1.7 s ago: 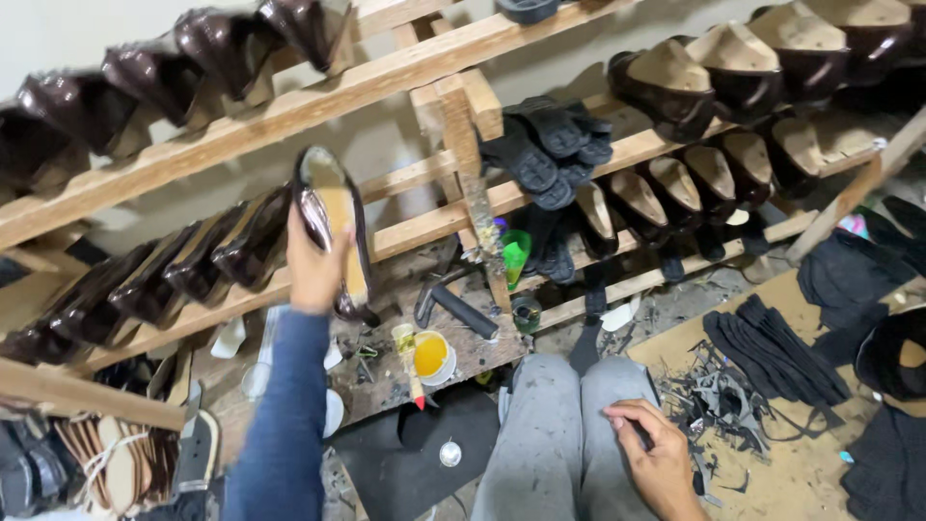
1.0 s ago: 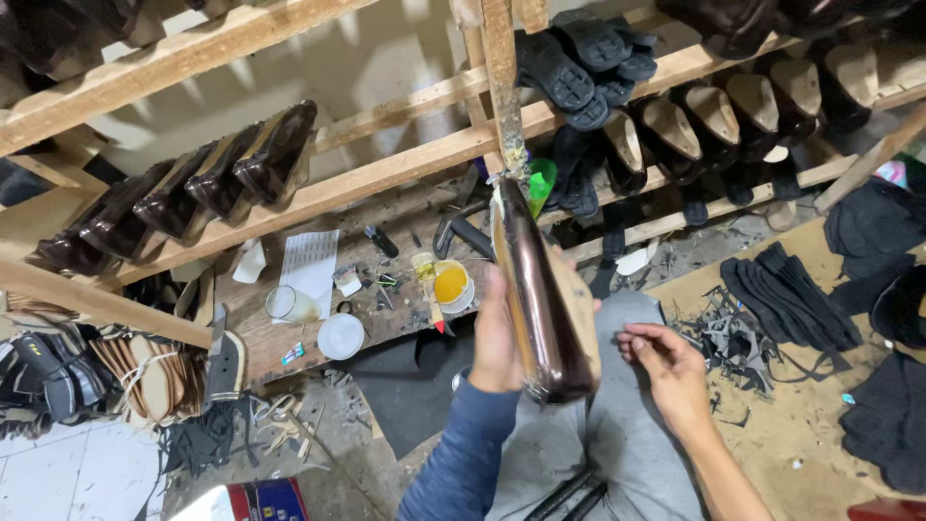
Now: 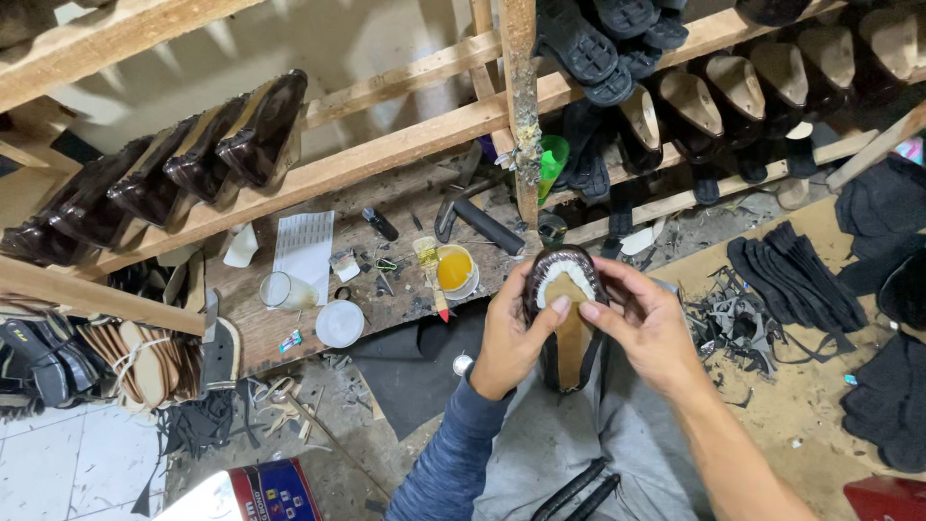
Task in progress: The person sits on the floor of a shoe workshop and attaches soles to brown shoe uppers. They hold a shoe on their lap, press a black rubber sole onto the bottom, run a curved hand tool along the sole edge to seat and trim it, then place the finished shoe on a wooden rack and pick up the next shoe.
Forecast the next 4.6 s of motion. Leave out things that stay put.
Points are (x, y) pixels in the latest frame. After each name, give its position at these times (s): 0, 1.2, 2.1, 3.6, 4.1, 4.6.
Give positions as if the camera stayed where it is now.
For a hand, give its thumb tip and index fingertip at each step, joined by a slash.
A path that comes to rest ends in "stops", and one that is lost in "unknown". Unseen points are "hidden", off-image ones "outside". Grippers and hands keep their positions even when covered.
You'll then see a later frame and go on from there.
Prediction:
glossy brown shoe on a wooden last: (566, 316) (526, 321) (534, 321) (584, 316) (571, 313) (571, 322)
left hand: (563, 299)/(553, 258) (517, 311)/(501, 282) (526, 311)/(507, 282) (592, 321)/(575, 279) (577, 317)/(559, 278) (578, 321)/(562, 280)
right hand: (584, 307)/(587, 262) (620, 50)/(619, 39) (699, 4)/outside outside unknown

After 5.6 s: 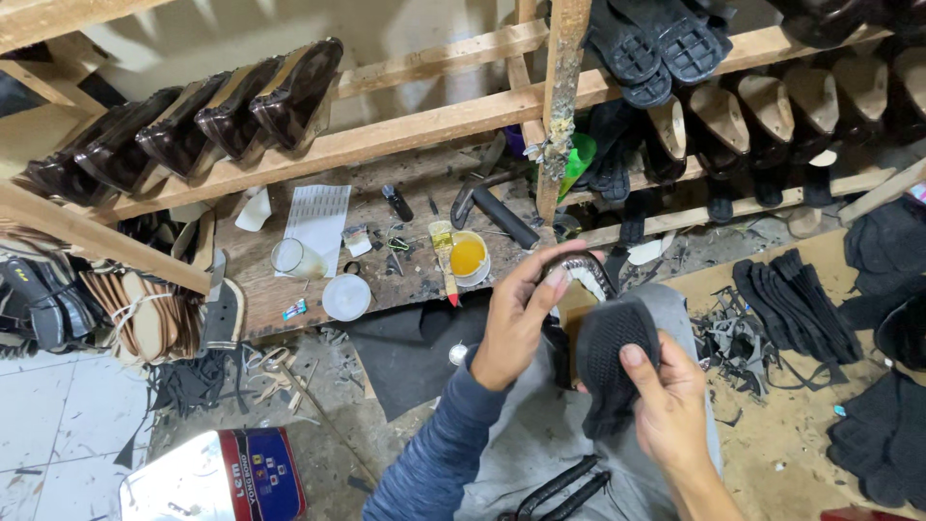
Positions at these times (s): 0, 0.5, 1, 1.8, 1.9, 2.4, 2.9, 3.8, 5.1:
glossy brown shoe on a wooden last: (573, 307) (576, 315) (575, 317) (572, 324) (571, 325) (566, 333) (531, 328) (523, 311) (525, 308)
black rubber sole: (613, 362) (596, 354) (598, 356) (595, 363) (594, 365) (587, 372) (539, 348) (544, 294) (541, 284)
left hand: (561, 276)/(582, 244) (601, 313)/(594, 265) (600, 308)/(595, 268) (595, 313)/(595, 281) (601, 324)/(598, 287) (588, 322)/(591, 296) (531, 299)/(537, 273) (507, 219)/(514, 219) (485, 218)/(501, 202)
right hand: (627, 349)/(615, 334) (608, 351)/(603, 349) (611, 350)/(605, 346) (607, 359)/(600, 353) (605, 362)/(600, 357) (590, 365)/(591, 373) (547, 345)/(546, 351) (557, 289)/(549, 310) (568, 276)/(547, 287)

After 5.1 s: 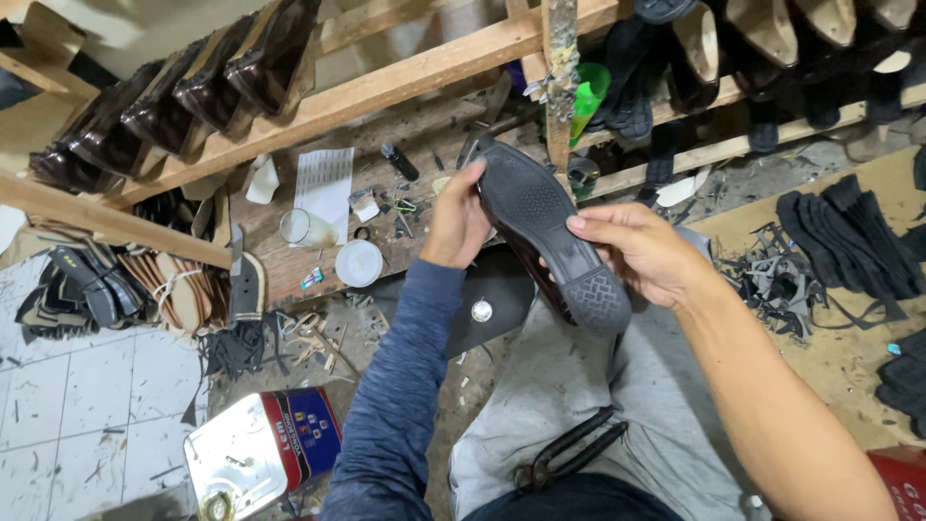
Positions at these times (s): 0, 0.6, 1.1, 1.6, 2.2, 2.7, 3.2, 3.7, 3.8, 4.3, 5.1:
glossy brown shoe on a wooden last: (535, 260) (543, 263) (567, 257) (576, 274) (574, 278) (569, 317) (598, 286) (564, 272) (561, 263) (539, 264) (518, 267)
black rubber sole: (550, 234) (569, 231) (585, 91) (574, 140) (605, 158) (587, 363) (555, 289) (595, 316) (588, 297) (552, 270) (514, 264)
left hand: (485, 167)/(503, 148) (520, 211)/(481, 140) (535, 215)/(533, 187) (547, 230)/(549, 190) (556, 239)/(513, 162) (567, 312)/(555, 266) (627, 383)/(679, 431) (582, 274)/(558, 200) (580, 268)/(557, 191) (519, 232)/(524, 179) (470, 206)/(480, 191)
right hand: (578, 223)/(557, 237) (603, 196)/(571, 215) (566, 154)/(593, 134) (568, 207)/(612, 112) (598, 242)/(663, 129) (606, 382)/(603, 347) (624, 367)/(612, 344) (602, 308)/(590, 299) (590, 289)/(578, 282) (555, 274)/(544, 262) (533, 281)/(532, 300)

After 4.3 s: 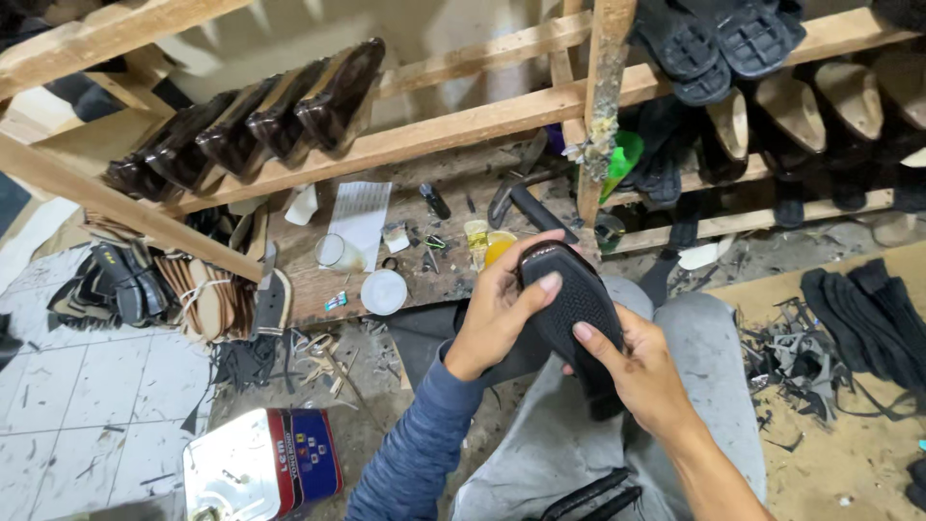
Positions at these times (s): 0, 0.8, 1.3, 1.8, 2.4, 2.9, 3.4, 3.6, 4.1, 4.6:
glossy brown shoe on a wooden last: (567, 318) (544, 318) (539, 310) (531, 312) (526, 314) (584, 307) (683, 373) (666, 403) (652, 421) (659, 431)
black rubber sole: (579, 326) (540, 314) (550, 297) (542, 298) (529, 304) (587, 330) (688, 408) (678, 450) (650, 467) (654, 460)
left hand: (552, 286)/(561, 237) (504, 254)/(514, 241) (506, 231)/(513, 228) (506, 236)/(507, 231) (524, 286)/(505, 255) (562, 307)/(535, 272) (639, 451)/(618, 388) (670, 495)/(633, 439) (646, 443)/(633, 399) (648, 441)/(634, 399)
right hand: (581, 329)/(570, 316) (558, 333)/(555, 352) (565, 299)/(562, 315) (554, 299)/(551, 313) (544, 311)/(544, 327) (642, 381)/(629, 365) (710, 412)/(731, 388) (699, 441)/(724, 409) (660, 468)/(696, 433) (667, 465)/(700, 426)

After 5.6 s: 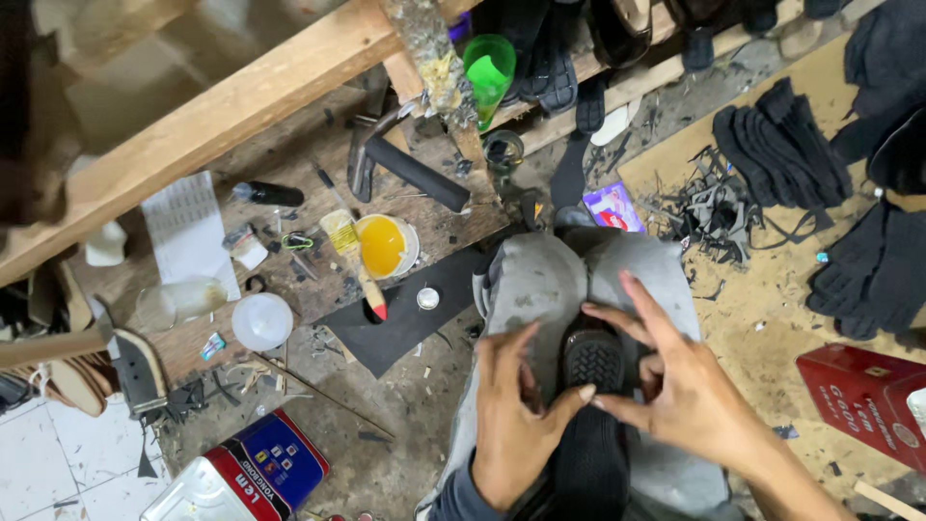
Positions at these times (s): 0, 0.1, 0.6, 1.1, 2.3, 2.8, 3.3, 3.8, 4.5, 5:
glossy brown shoe on a wooden last: (590, 398) (592, 411) (585, 465) (617, 390) (569, 319) (559, 329) (556, 323) (559, 329) (553, 340) (558, 346)
black rubber sole: (592, 420) (593, 435) (592, 518) (606, 424) (564, 348) (556, 356) (568, 355) (571, 359) (558, 369) (558, 375)
left hand: (583, 395)/(541, 333) (591, 408)/(558, 336) (620, 477)/(588, 392) (598, 439)/(588, 379) (530, 352)/(499, 311) (526, 349)/(494, 317) (573, 348)/(562, 301) (585, 355)/(586, 301) (614, 361)/(610, 308) (627, 362)/(623, 320)
right hand: (604, 408)/(628, 271) (609, 424)/(621, 284) (600, 502)/(670, 411) (593, 418)/(608, 402) (559, 349)/(564, 339) (570, 350)/(592, 313) (599, 347)/(615, 335) (621, 359)/(631, 336) (651, 362)/(658, 346) (647, 361)/(656, 317)

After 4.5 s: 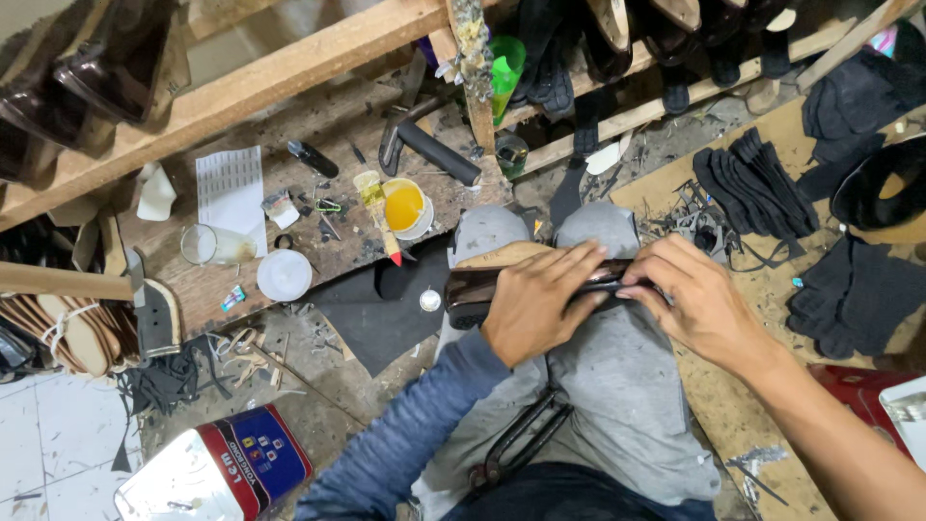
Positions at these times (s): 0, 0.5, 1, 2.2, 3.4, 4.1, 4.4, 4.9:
glossy brown shoe on a wooden last: (547, 278) (550, 281) (551, 282) (579, 287) (549, 280) stops
black rubber sole: (550, 304) (549, 306) (549, 308) (568, 325) (545, 312) (544, 316) (543, 313) (555, 316)
left hand: (598, 298)/(595, 251) (609, 294)/(605, 255) (607, 295)/(602, 259) (579, 331)/(572, 283) (522, 318)/(509, 288) (520, 326)/(511, 298) (518, 323)/(517, 288) (550, 327)/(555, 290)
right hand: (629, 295)/(634, 275) (626, 295)/(632, 253) (625, 295)/(620, 267) (582, 327)/(601, 311) (544, 321)/(574, 296) (536, 325)/(549, 312) (552, 322)/(568, 301) (585, 326)/(580, 313)

